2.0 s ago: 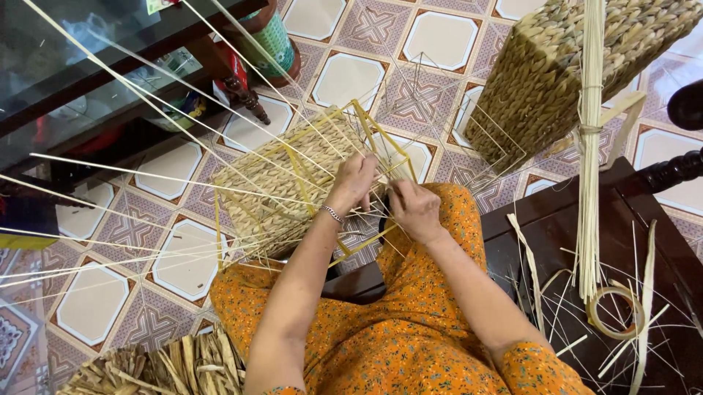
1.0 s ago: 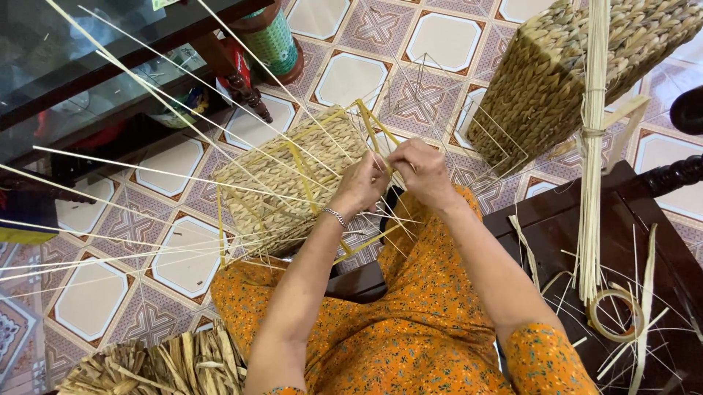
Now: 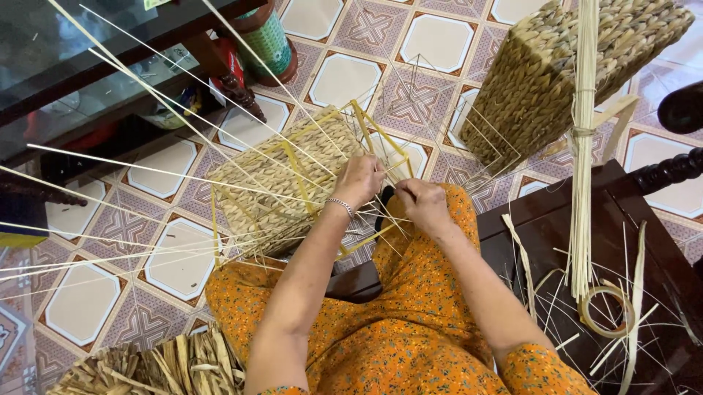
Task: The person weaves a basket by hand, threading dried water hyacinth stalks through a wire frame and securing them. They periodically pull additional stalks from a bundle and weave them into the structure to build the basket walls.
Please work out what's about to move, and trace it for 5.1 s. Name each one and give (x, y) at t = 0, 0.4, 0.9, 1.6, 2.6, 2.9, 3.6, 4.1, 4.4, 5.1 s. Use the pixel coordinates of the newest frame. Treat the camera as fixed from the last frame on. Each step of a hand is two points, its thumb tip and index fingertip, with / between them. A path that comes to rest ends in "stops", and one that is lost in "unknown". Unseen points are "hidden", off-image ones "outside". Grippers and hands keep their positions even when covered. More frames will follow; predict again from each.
flat dried water hyacinth stalk: (528, 269) (528, 269) (528, 269) (528, 269) (528, 272) (571, 267) (555, 233) (490, 270) (476, 286) (413, 279)
left hand: (382, 174)/(380, 173) (381, 172)/(381, 172) (380, 185)/(387, 157) (385, 180)/(379, 160) (382, 174)/(387, 178) (384, 175)/(386, 178) (385, 169)/(388, 170) (388, 174)/(386, 174) stops
right hand: (397, 192)/(398, 188) (389, 193)/(394, 184) (390, 176)/(389, 173) (389, 164)/(396, 163) (525, 237)/(526, 235) (558, 225)/(566, 217) (529, 270)/(502, 250) (444, 241)/(438, 250) (406, 253)/(401, 262) (386, 211)/(376, 219)

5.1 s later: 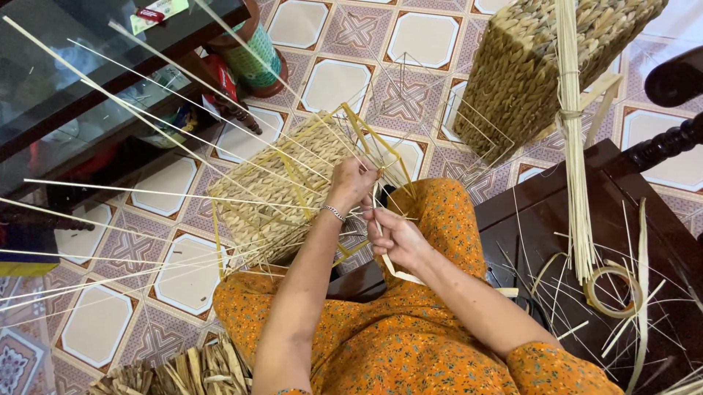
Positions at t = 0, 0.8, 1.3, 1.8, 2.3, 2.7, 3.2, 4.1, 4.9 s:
flat dried water hyacinth stalk: (404, 275) (429, 155) (402, 96) (386, 173) (394, 185) (428, 202) (409, 93) (405, 193) (415, 89)
left hand: (373, 172)/(374, 175) (375, 172)/(379, 170) (379, 175)/(380, 166) (379, 176)/(381, 173) (379, 177)/(378, 172) (379, 175)/(383, 172) (378, 175)/(378, 161) (382, 171)/(374, 165) (378, 167)/(379, 160)
right hand: (377, 210)/(367, 218) (409, 160)/(417, 161) (375, 124)/(375, 124) (397, 181)/(395, 170) (402, 186)/(408, 189) (421, 175)/(425, 177) (368, 112)/(370, 115) (410, 188)/(411, 187) (367, 116)/(368, 118)

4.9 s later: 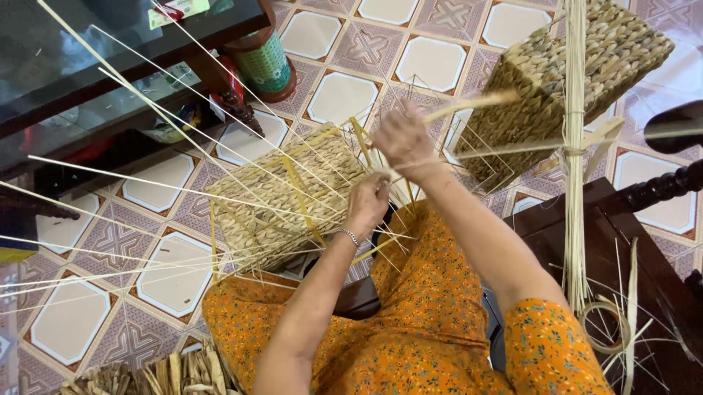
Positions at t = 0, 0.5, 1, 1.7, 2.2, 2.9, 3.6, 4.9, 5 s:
yellow-taped wire basket frame with spokes: (305, 206) (305, 208) (306, 206) (307, 208) (311, 207) (331, 214) stops
flat dried water hyacinth stalk: (434, 114) (462, 142) (393, 100) (409, 214) (452, 232) (481, 254) (491, 245) stops
tied bundle of thin pale sticks: (573, 158) (573, 158) (573, 158) (573, 158) (573, 158) (563, 157) (518, 149) (604, 166) (604, 166)
single thin pale stick: hidden hidden hidden hidden hidden hidden (466, 250) (158, 111) (234, 104)
left hand: (388, 186)/(389, 179) (388, 185)/(390, 182) (390, 187)/(387, 177) (386, 192)/(386, 172) (387, 192)/(392, 184) (391, 191)/(392, 189) (484, 232)/(476, 220) (354, 185)/(341, 176) (353, 164)/(351, 153)
right hand: (382, 135)/(383, 137) (413, 154)/(417, 149) (365, 140)/(364, 139) (412, 204)/(411, 196) (437, 238)/(440, 228) (555, 226)/(570, 220) (498, 219)/(499, 205) (511, 210)/(513, 206) (471, 218)/(470, 213)

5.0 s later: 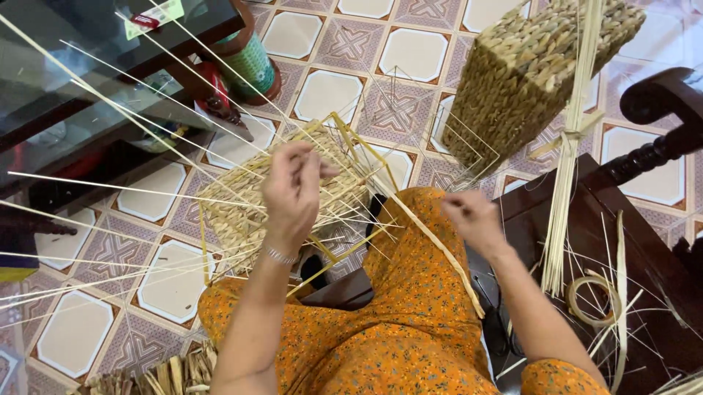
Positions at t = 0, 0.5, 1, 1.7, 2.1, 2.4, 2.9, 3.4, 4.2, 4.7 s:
flat dried water hyacinth stalk: (433, 235) (391, 210) (417, 234) (388, 161) (371, 197) (369, 201) (367, 201) (384, 195) (373, 102) (372, 182)
single thin pale stick: (187, 104) (325, 97) (337, 118) (325, 94) (240, 106) (237, 107) hidden hidden hidden hidden
left hand: (313, 157)/(311, 146) (353, 148)/(356, 141) (366, 167)/(366, 173) (370, 180)/(372, 175) (371, 179)/(372, 177) (359, 184)/(366, 179) (371, 178)/(372, 173) (373, 189)/(369, 173) (372, 179)/(369, 174) (372, 186)/(373, 173)
right hand: (445, 206)/(443, 201) (404, 218)/(404, 219) (395, 173)/(388, 177) (383, 143)/(379, 162) (382, 198)/(382, 197) (382, 199)/(381, 197) (384, 199)/(379, 199) (398, 180)/(396, 188) (361, 138)/(360, 139) (388, 176)/(391, 176)

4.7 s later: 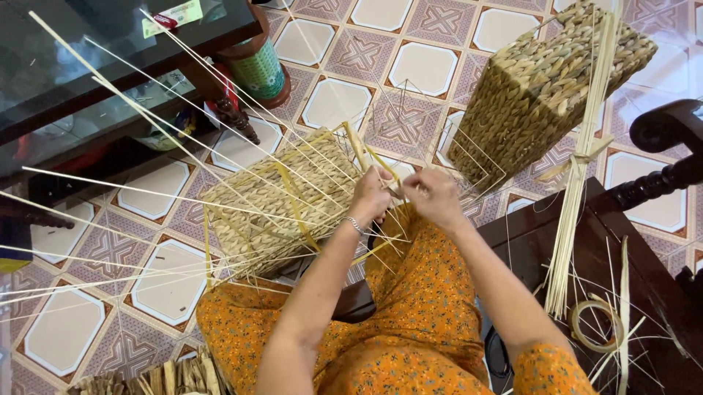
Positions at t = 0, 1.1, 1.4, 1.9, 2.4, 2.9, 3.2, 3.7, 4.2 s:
flat dried water hyacinth stalk: (406, 192) (377, 158) (385, 176) (399, 202) (403, 166) (371, 161) (404, 194) (421, 227) (442, 214)
left hand: (386, 192)/(387, 179) (393, 183)/(388, 184) (391, 187)/(393, 188) (398, 187)/(393, 185) (397, 181)/(386, 174) (393, 184)/(392, 184) (394, 188)/(398, 195) (402, 185)/(399, 192) (352, 225)/(356, 216)
right hand: (403, 183)/(406, 183) (374, 160)/(377, 158) (416, 133)/(418, 132) (408, 199)/(411, 197) (409, 162)/(402, 163) (379, 150)/(376, 136) (408, 191)/(409, 194) (418, 207)/(427, 224) (427, 205)/(432, 202)

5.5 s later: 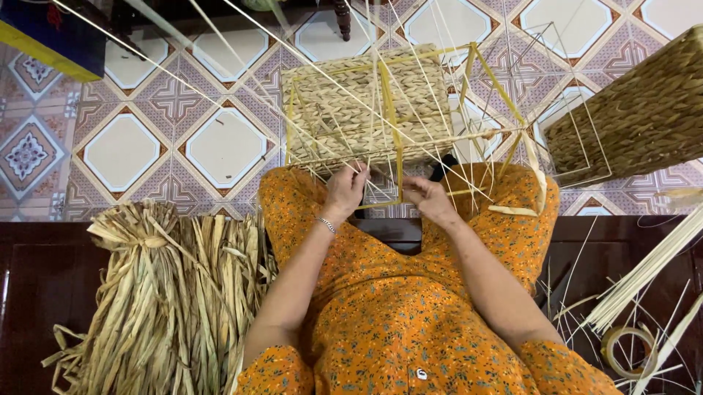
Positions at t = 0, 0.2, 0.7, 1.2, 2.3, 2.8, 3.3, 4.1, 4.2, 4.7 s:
left hand: (367, 169)/(366, 170) (366, 168)/(364, 165) (358, 182)/(362, 173) (392, 178)/(378, 156) (382, 202)/(377, 193) (377, 212)/(372, 196) (373, 210)/(371, 205) stops
right hand: (404, 194)/(399, 181) (399, 197)/(396, 189) (402, 195)/(399, 187) (402, 193)/(399, 190) (405, 205)/(410, 187) (464, 173)/(500, 151) (473, 187)/(463, 190) (467, 172)/(459, 169) (467, 178)/(452, 179) (471, 187)/(462, 182)

